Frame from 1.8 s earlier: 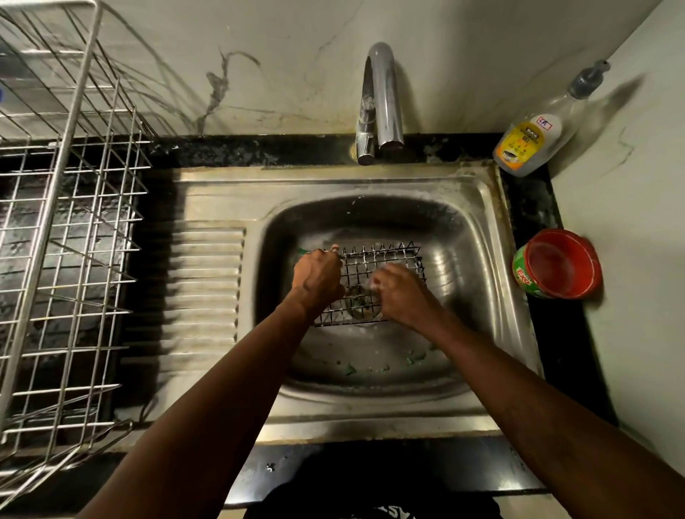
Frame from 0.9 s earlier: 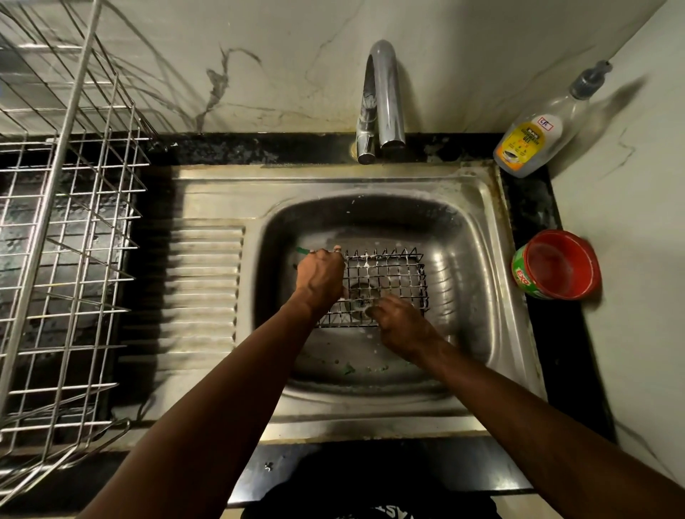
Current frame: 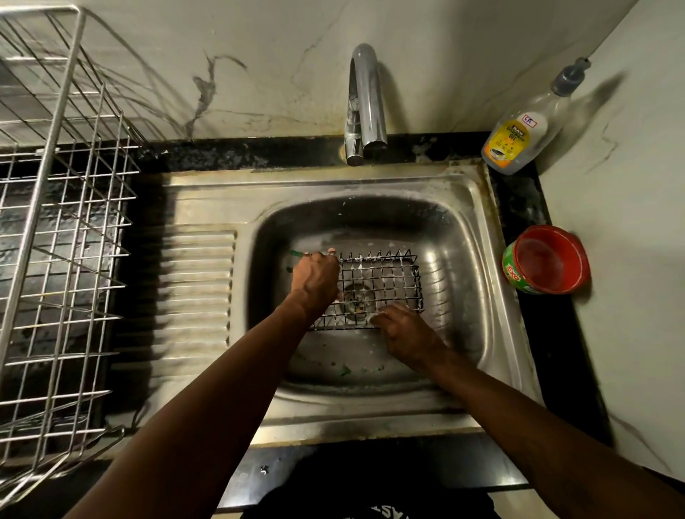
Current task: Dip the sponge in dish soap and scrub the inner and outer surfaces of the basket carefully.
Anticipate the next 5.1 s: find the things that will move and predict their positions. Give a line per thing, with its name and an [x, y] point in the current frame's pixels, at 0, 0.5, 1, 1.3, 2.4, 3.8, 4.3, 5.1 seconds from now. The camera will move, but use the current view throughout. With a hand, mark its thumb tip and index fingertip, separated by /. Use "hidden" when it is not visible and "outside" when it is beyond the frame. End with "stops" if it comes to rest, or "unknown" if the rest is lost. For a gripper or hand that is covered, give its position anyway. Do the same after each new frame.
black wire basket: [363, 290] [362, 292] [363, 292] [364, 292] [365, 291] [367, 294] [355, 285] [376, 272]
small green scrub sponge: [374, 319] [379, 263] [386, 288] [393, 256] [410, 257] hidden [388, 277] [379, 226]
left hand: [339, 293]/[330, 263] [339, 290]/[329, 262] [339, 291]/[332, 265] [338, 289]/[330, 263] [339, 293]/[331, 266] [343, 290]/[337, 268] [310, 264]/[309, 279] [335, 222]/[337, 247]
right hand: [392, 331]/[374, 319] [391, 270]/[378, 265] [406, 298]/[389, 287] [410, 261]/[393, 244] [419, 266]/[413, 247] [417, 322]/[396, 315] [390, 287]/[384, 264] [384, 224]/[383, 208]

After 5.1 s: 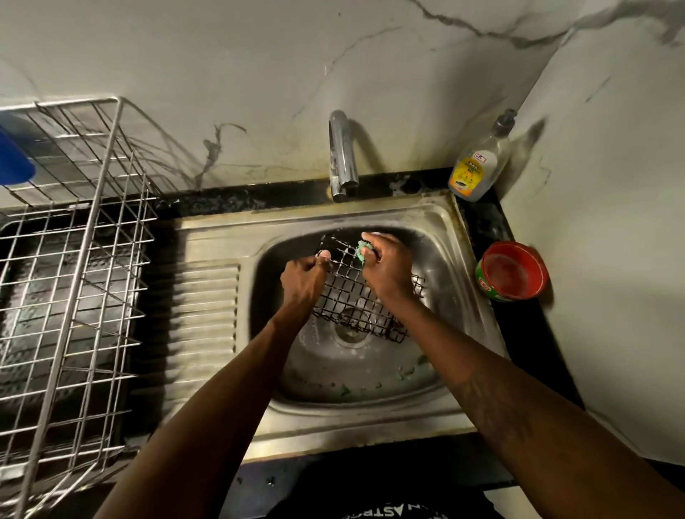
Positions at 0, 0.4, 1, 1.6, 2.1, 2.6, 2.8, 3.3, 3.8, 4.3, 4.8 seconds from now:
black wire basket: [364, 291] [366, 293] [365, 308] [355, 308] [353, 305] [354, 305] [353, 307] [358, 305] [354, 300] [368, 288] [370, 280]
small green scrub sponge: [364, 251] [361, 234] [354, 250] [360, 267] [353, 270] [336, 254] [353, 269] [391, 279] [384, 268] [388, 243] [358, 256]
left hand: [325, 250]/[329, 272] [341, 260]/[342, 277] [340, 238]/[340, 259] [319, 245]/[318, 273] [317, 243]/[317, 267] [322, 239]/[321, 265] [318, 244]/[314, 264] [348, 262]/[327, 288] [375, 271]/[375, 287] [357, 250]/[360, 263] [328, 230]/[344, 261]
right hand: [368, 249]/[366, 236] [365, 231]/[363, 229] [362, 249]/[354, 240] [370, 268]/[366, 265] [364, 275]/[348, 258] [339, 249]/[334, 246] [361, 270]/[358, 276] [396, 276]/[392, 276] [392, 267]/[387, 271] [398, 237]/[389, 240] [377, 249]/[365, 252]

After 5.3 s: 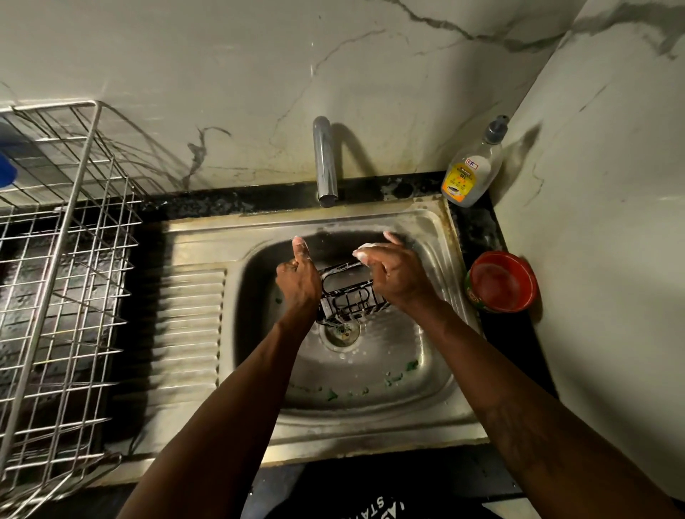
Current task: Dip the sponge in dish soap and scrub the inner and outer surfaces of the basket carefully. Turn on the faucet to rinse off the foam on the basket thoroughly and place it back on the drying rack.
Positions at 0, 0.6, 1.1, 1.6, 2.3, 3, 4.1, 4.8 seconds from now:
black wire basket: [348, 291] [348, 292] [362, 292] [342, 300] [351, 297] [358, 290] [347, 307] [347, 307]
small green scrub sponge: [364, 251] [361, 249] [357, 258] [366, 259] [370, 251] [357, 289] [456, 267] [458, 264]
left hand: [297, 240]/[308, 269] [361, 243]/[355, 277] [330, 239]/[329, 272] [316, 239]/[314, 266] [356, 262]/[348, 267] [315, 315]/[317, 305] [439, 278]/[442, 268] [440, 265]/[435, 267]
right hand: [374, 255]/[360, 252] [367, 248]/[356, 246] [369, 259]/[355, 252] [378, 267]/[364, 250] [378, 256]/[367, 251] [368, 302]/[355, 293] [456, 270]/[457, 268] [466, 275]/[461, 266]

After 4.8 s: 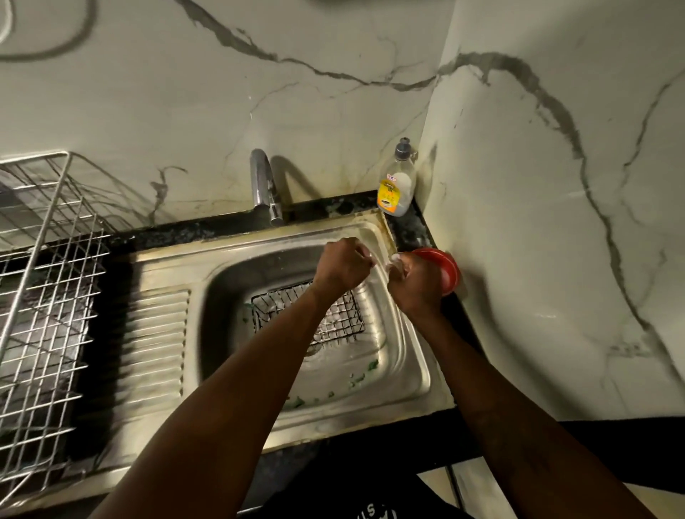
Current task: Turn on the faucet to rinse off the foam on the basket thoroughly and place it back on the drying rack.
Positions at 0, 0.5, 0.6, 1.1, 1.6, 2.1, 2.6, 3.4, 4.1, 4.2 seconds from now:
black wire basket: [308, 316] [308, 316] [308, 316] [308, 316] [308, 316] [310, 318] [310, 321] [300, 327] [302, 324] [313, 322]
small green scrub sponge: [395, 262] [434, 274] stops
left hand: [371, 260]/[368, 262] [296, 226]/[290, 249] [285, 216]/[279, 245] [267, 219]/[271, 235] [267, 269]/[267, 276] [279, 296]/[284, 296] [275, 299]/[278, 304] [270, 302]/[275, 305] [275, 298]/[280, 302] [273, 299]/[280, 302]
right hand: [393, 265]/[391, 260] [306, 259]/[309, 276] [299, 251]/[301, 274] [303, 272]/[296, 270] [294, 291]/[286, 282] [296, 293]/[290, 289] [306, 289]/[302, 293] [293, 297]/[284, 303] [302, 291]/[292, 296] [318, 290]/[307, 295]

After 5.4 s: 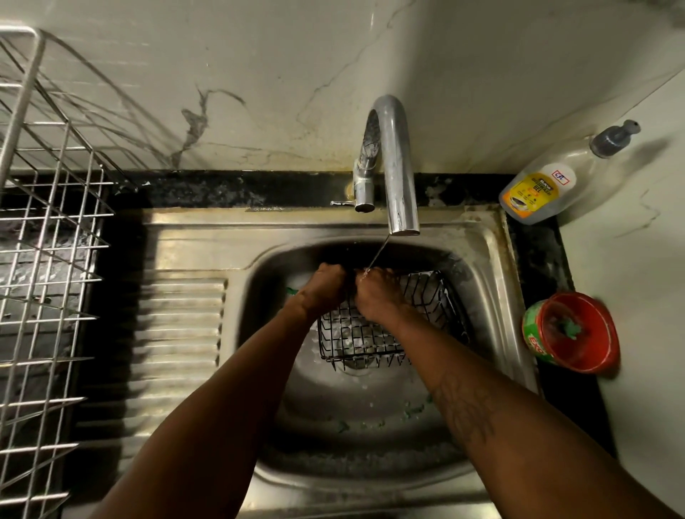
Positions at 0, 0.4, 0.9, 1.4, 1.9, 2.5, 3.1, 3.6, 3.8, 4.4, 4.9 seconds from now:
black wire basket: [387, 318] [383, 324] [388, 333] [379, 352] [379, 364] [373, 365] [368, 364] [365, 364] [358, 363] [353, 361] [335, 360]
left hand: [343, 285]/[348, 283] [330, 281]/[333, 288] [343, 283]/[340, 284] [347, 288]/[345, 293] [357, 290]/[355, 293] [349, 290]/[355, 284] [357, 291]/[353, 288] [346, 284]/[350, 284] [341, 284]/[347, 287] [339, 281]/[343, 283] [337, 281]/[330, 280]
right hand: [362, 287]/[357, 281] [373, 285]/[361, 275] [373, 292]/[359, 286] [376, 302]/[374, 304] [374, 303]/[372, 293] [380, 294]/[374, 292] [374, 292]/[363, 294] [370, 296]/[363, 291] [377, 297]/[366, 288] [365, 296]/[366, 287] [356, 289]/[350, 289]

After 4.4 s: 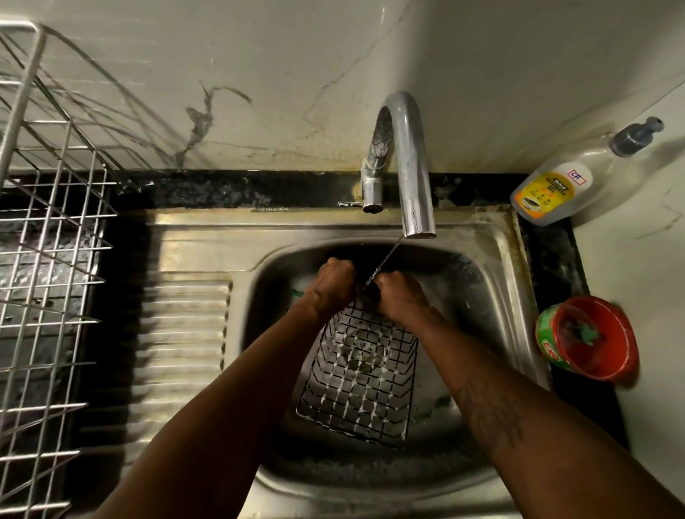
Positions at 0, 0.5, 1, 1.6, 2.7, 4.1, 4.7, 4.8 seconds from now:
black wire basket: [360, 365] [341, 364] [351, 362] [354, 365] [355, 346] [376, 327] stops
left hand: [345, 283]/[349, 285] [343, 283]/[336, 282] [356, 292]/[353, 295] [371, 288]/[360, 295] [360, 290]/[361, 297] [357, 285]/[354, 289] [341, 288]/[340, 292] [346, 288]/[346, 291]
right hand: [372, 298]/[372, 289] [363, 292]/[356, 291] [379, 293]/[377, 288] [377, 297]/[378, 300] [388, 289]/[380, 280] [397, 292]/[376, 285] [397, 297]/[376, 282] [385, 300]/[373, 297]

